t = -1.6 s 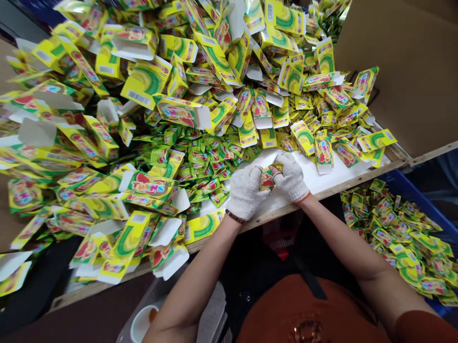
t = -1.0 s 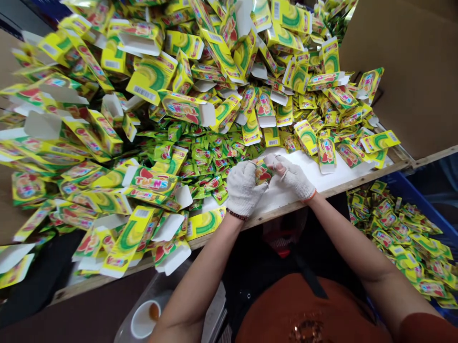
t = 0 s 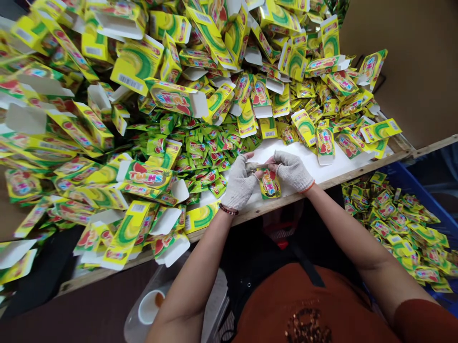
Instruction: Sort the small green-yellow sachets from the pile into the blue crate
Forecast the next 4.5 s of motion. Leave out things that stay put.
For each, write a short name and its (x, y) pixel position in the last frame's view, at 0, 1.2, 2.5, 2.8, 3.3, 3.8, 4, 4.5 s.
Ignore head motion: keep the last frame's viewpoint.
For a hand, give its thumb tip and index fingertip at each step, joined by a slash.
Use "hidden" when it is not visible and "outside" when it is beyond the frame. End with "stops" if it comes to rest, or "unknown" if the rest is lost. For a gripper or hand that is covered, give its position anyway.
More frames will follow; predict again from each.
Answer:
yellow-green watermelon carton: (268, 183) (270, 186) (446, 188) hidden hidden hidden hidden hidden
yellow-green watermelon carton: (146, 176) (146, 176) (146, 176) (146, 176) (146, 176) (146, 176) (146, 176) (130, 197)
bunch of small green-yellow sachets: hidden hidden hidden (261, 157) (264, 162) (260, 159) (263, 161) (268, 167)
left hand: (265, 171)/(260, 159) (261, 173)/(262, 174) (246, 152)/(246, 146) (252, 159)/(252, 160) (252, 163)/(246, 158) (254, 155)/(245, 161) (261, 159)/(248, 160) (194, 181)/(164, 164)
right hand: (267, 165)/(268, 166) (265, 166)/(273, 172) (321, 130)/(297, 143) (284, 151)/(278, 143) (279, 162)/(279, 154) (259, 150)/(268, 159) (263, 152)/(269, 159) (257, 165)/(264, 161)

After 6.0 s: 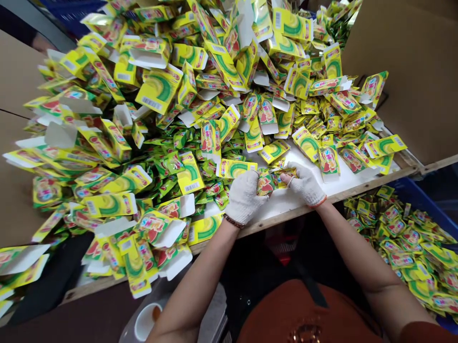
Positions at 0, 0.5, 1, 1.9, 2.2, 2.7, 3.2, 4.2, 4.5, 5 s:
yellow-green watermelon carton: (263, 183) (265, 184) (269, 187) (261, 203) (261, 203) (259, 207) hidden hidden hidden hidden
yellow-green watermelon carton: (228, 123) (228, 123) (228, 123) (228, 123) (228, 123) (228, 123) (228, 123) (228, 123) (228, 123) (255, 155)
bunch of small green-yellow sachets: hidden hidden hidden hidden hidden hidden (270, 174) (271, 180) (272, 186) (285, 171)
left hand: (267, 190)/(259, 177) (267, 190)/(260, 174) (277, 193)/(268, 174) (258, 188)/(255, 186) (256, 185)/(254, 186) (254, 202)/(255, 199) (259, 178)/(259, 171) (272, 179)/(264, 174) (270, 184)/(264, 183) (250, 162)/(256, 157)
right hand: (279, 175)/(278, 170) (280, 176)/(282, 183) (274, 192)/(275, 198) (263, 187)/(261, 185) (262, 187)/(261, 185) (261, 198)/(259, 196) (277, 162)/(283, 164) (275, 175)/(277, 178) (269, 191)/(270, 179) (287, 167)/(289, 162)

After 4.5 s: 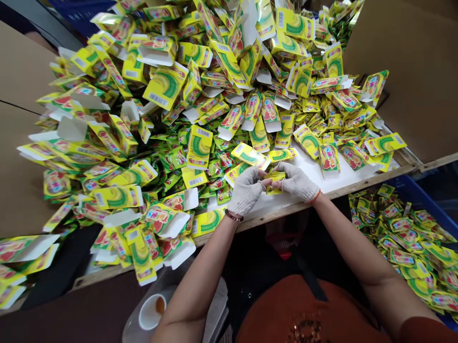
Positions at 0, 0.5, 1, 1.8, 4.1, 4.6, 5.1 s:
yellow-green watermelon carton: (250, 156) (258, 150) (268, 164) (271, 180) (279, 195) hidden hidden
bunch of small green-yellow sachets: (274, 181) (286, 167) (285, 170) (281, 177) hidden hidden hidden
left hand: (272, 179)/(266, 178) (253, 158)/(258, 153) (270, 185)/(264, 159) (268, 191)/(272, 169) (264, 191)/(263, 185) (266, 167)/(267, 169) (274, 173)/(273, 170)
right hand: (270, 186)/(272, 175) (289, 162)/(290, 158) (285, 165)/(284, 159) (282, 178)/(282, 173) (272, 186)/(270, 186) (292, 155)/(289, 157) (316, 129)/(320, 122)

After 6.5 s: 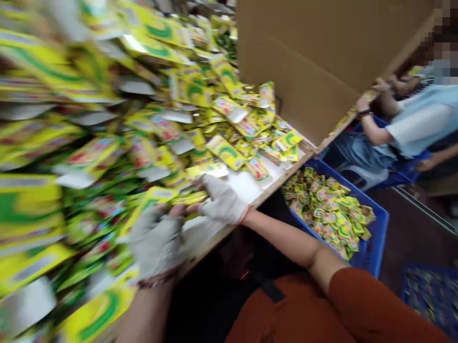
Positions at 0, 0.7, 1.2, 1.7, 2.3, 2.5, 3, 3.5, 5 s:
yellow-green watermelon carton: (148, 208) (181, 191) (142, 250) (180, 218) (211, 207) (214, 208) (207, 205) (211, 205) (209, 198)
bunch of small green-yellow sachets: (188, 203) (200, 200) (206, 205) (212, 210) (217, 199) (220, 203) (223, 198) (211, 200) (210, 193)
left hand: (187, 204)/(180, 207) (156, 206)/(130, 190) unknown

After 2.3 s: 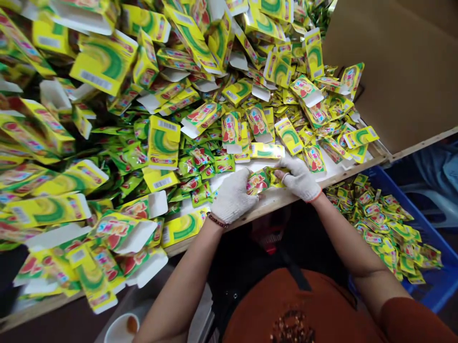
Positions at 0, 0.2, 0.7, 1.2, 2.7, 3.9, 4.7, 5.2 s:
bunch of small green-yellow sachets: (274, 176) (275, 181) (280, 177) (268, 176) (272, 169) (268, 180) (293, 159) (265, 166)
left hand: (260, 193)/(251, 181) (258, 195)/(252, 185) (251, 188)/(248, 174) (260, 192)/(253, 179) (264, 187)/(251, 167) (259, 178)/(259, 178) (264, 187)/(252, 178) unknown
right hand: (277, 171)/(275, 170) (275, 174)/(273, 179) (280, 170)/(277, 171) (268, 170)/(263, 170) (268, 169)/(269, 159) (266, 176)/(268, 171) (285, 148)/(286, 152) (257, 172)/(259, 164)

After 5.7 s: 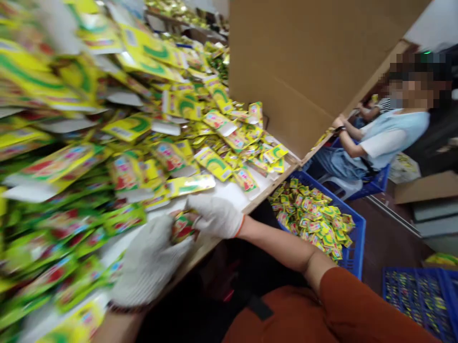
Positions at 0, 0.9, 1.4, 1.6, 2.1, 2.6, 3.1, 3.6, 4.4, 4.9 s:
yellow-green watermelon carton: (183, 226) (181, 227) (179, 243) (178, 238) (183, 239) (183, 239) (185, 241) (333, 209) hidden hidden
bunch of small green-yellow sachets: hidden hidden hidden hidden hidden hidden hidden (131, 218) (159, 215) (174, 212)
left hand: (187, 228)/(181, 224) (187, 227)/(181, 208) (177, 234)/(157, 227) (172, 233)/(163, 228) (166, 227)/(164, 229) (166, 227)/(171, 228) (174, 240)/(177, 233) (124, 225)/(128, 215) (143, 212)/(142, 213) (174, 212)/(167, 208)
right hand: (187, 217)/(188, 218) (183, 230)/(185, 235) (176, 234)/(175, 239) (182, 216)/(181, 209) (179, 217)/(188, 218) (175, 217)/(178, 220) (179, 233)/(184, 231) (209, 179)/(208, 187) (220, 166)/(222, 165) (181, 202)/(185, 197)

